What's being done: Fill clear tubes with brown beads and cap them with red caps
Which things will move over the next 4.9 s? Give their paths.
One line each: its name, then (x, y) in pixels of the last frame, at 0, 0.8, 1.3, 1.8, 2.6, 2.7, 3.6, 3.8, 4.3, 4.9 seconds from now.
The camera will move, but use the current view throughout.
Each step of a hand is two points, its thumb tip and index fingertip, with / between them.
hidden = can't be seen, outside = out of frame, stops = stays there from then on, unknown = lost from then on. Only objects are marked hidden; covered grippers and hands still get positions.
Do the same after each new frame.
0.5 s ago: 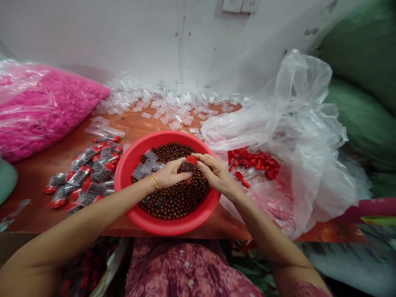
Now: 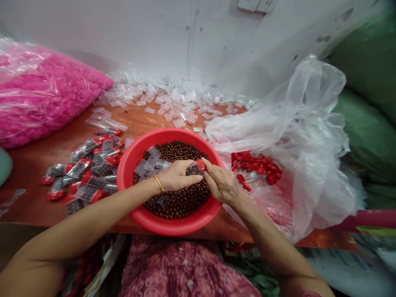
clear plastic tube: (194, 170) (197, 176) (190, 178) hidden hidden hidden hidden hidden hidden hidden
red cap: (201, 165) (207, 174) (200, 177) hidden hidden hidden hidden hidden hidden hidden
clear plastic tube: hidden hidden hidden (170, 168) (171, 165) (173, 166) (180, 169) (182, 170) (185, 165) (191, 159)
red cap: hidden hidden hidden (241, 179) (253, 173) (241, 167) (189, 149) (206, 143) (215, 144) (208, 144)
left hand: (202, 177)/(196, 177) (197, 186)/(192, 182) (190, 181)/(189, 180) (110, 148)/(103, 140) (167, 167)/(169, 164) (169, 166)/(170, 164) unknown
right hand: (204, 174)/(195, 157) (209, 150)/(195, 164) (212, 148)/(187, 145) (239, 179)/(242, 181) (241, 169)/(242, 173) (228, 164)/(226, 164) (183, 150)/(182, 146) (193, 140)/(190, 146) (205, 138)/(202, 148) (202, 142)/(203, 148)

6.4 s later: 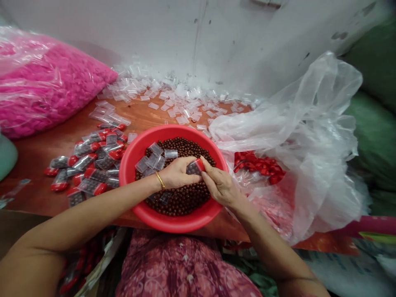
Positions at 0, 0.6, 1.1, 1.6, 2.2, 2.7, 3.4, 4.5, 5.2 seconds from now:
clear plastic tube: (193, 168) (196, 179) (178, 162) hidden hidden hidden hidden hidden hidden
red cap: (200, 165) (202, 177) (186, 159) hidden hidden hidden hidden hidden hidden
clear plastic tube: (171, 153) (171, 153) (171, 153) (171, 153) (180, 155) (187, 157) (178, 153) (188, 158) (198, 160)
red cap: hidden hidden hidden hidden hidden (246, 182) (248, 182) (232, 164) (223, 160)
left hand: (202, 178)/(198, 174) (201, 188)/(197, 187) (185, 168)/(179, 164) unknown
right hand: (204, 175)/(194, 158) (205, 148)/(185, 143) (235, 146)/(210, 145) (238, 165)/(240, 165) (241, 181)/(245, 180) (246, 184)/(246, 184) (247, 184)/(250, 179) (237, 167)/(227, 164) (226, 163)/(216, 160)

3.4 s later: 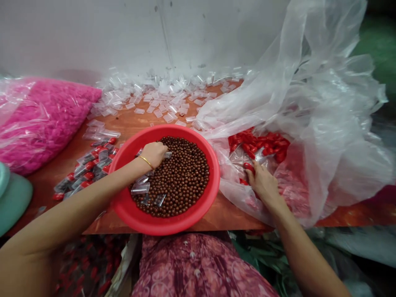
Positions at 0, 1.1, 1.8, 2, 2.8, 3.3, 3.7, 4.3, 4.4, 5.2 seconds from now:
clear plastic tube: (166, 154) (172, 158) (175, 160) (175, 161) (175, 168) (181, 177) hidden hidden hidden hidden
red cap: (249, 167) (214, 155) (200, 154) (188, 153) (180, 162) (188, 174) hidden hidden hidden hidden
left hand: (166, 156)/(165, 156) (175, 167)/(179, 159) (182, 171)/(183, 162) (185, 173)/(183, 162) (183, 176)/(181, 173) (186, 184)/(184, 183) (182, 185)/(181, 182) (92, 170)/(85, 169) (93, 169)/(87, 163) (155, 154)/(154, 157)
right hand: (248, 169)/(251, 163) (217, 157)/(210, 156) (201, 157)/(195, 155) (190, 156)/(183, 153) (181, 170)/(174, 160) (189, 143)/(169, 138) (171, 157)/(160, 144) (244, 151)/(247, 151) (245, 154)/(247, 156) (241, 163)/(243, 161)

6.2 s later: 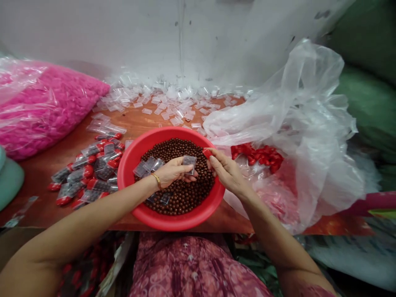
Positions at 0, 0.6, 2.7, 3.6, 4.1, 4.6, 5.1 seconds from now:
red cap: (208, 153) (194, 160) hidden hidden hidden hidden hidden
clear plastic tube: hidden hidden hidden (170, 161) (189, 164) (182, 153) (179, 152)
red cap: hidden hidden hidden (243, 175) (252, 169) (246, 167) (207, 141)
left hand: (199, 167)/(195, 166) (193, 175)/(194, 171) unknown
right hand: (210, 157)/(201, 151) (196, 164)/(186, 157) (242, 163)/(241, 159) (240, 177)/(240, 170) (249, 169)/(247, 165) (247, 164)/(244, 161) (199, 144)/(200, 150)

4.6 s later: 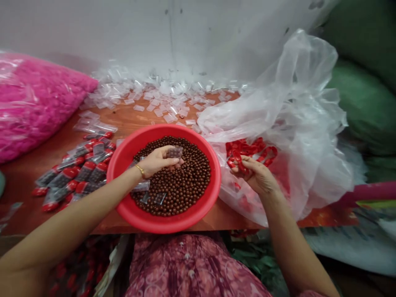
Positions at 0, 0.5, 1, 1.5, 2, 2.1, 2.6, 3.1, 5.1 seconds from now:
clear plastic tube: (174, 153) (171, 151) (168, 150) (171, 155) (168, 150) (169, 147) (174, 154) (174, 157) hidden
red cap: (240, 164) (199, 139) (197, 150) (186, 156) (181, 158) (186, 149) (180, 148) (180, 150) hidden
left hand: (183, 162)/(180, 155) (180, 159)/(178, 155) (178, 154)/(177, 153) (180, 158)/(180, 156) (178, 152)/(176, 150) (179, 153)/(176, 149) (184, 163)/(182, 157) (182, 164)/(182, 159) (84, 156)/(81, 146)
right hand: (240, 161)/(238, 158) (191, 142)/(193, 149) (188, 150)/(185, 144) (192, 146)/(191, 150) (187, 162)/(182, 155) (191, 155)/(185, 147) (184, 150)/(174, 146) (184, 153)/(175, 151) (234, 170)/(234, 165)

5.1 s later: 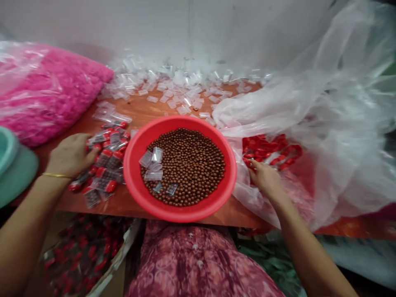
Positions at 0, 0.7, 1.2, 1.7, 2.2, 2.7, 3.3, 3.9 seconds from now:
clear plastic tube: hidden hidden (193, 154) (187, 143) (187, 150) stops
red cap: hidden (245, 162) (254, 163) (251, 143) (202, 134) (193, 143) (199, 142) (192, 144)
left hand: (101, 143)/(98, 134) (170, 153)/(169, 153) (194, 161)/(195, 155) (198, 150)/(192, 147) (195, 154)/(193, 152) (198, 162)/(192, 157) (193, 159)/(191, 155) (192, 159)/(192, 157)
right hand: (248, 167)/(248, 162) (249, 165)/(247, 163) (253, 165)/(251, 163) (255, 145)/(248, 144) (195, 143)/(197, 138) (194, 144)/(190, 144) (191, 150)/(196, 148) (194, 146)/(186, 139)

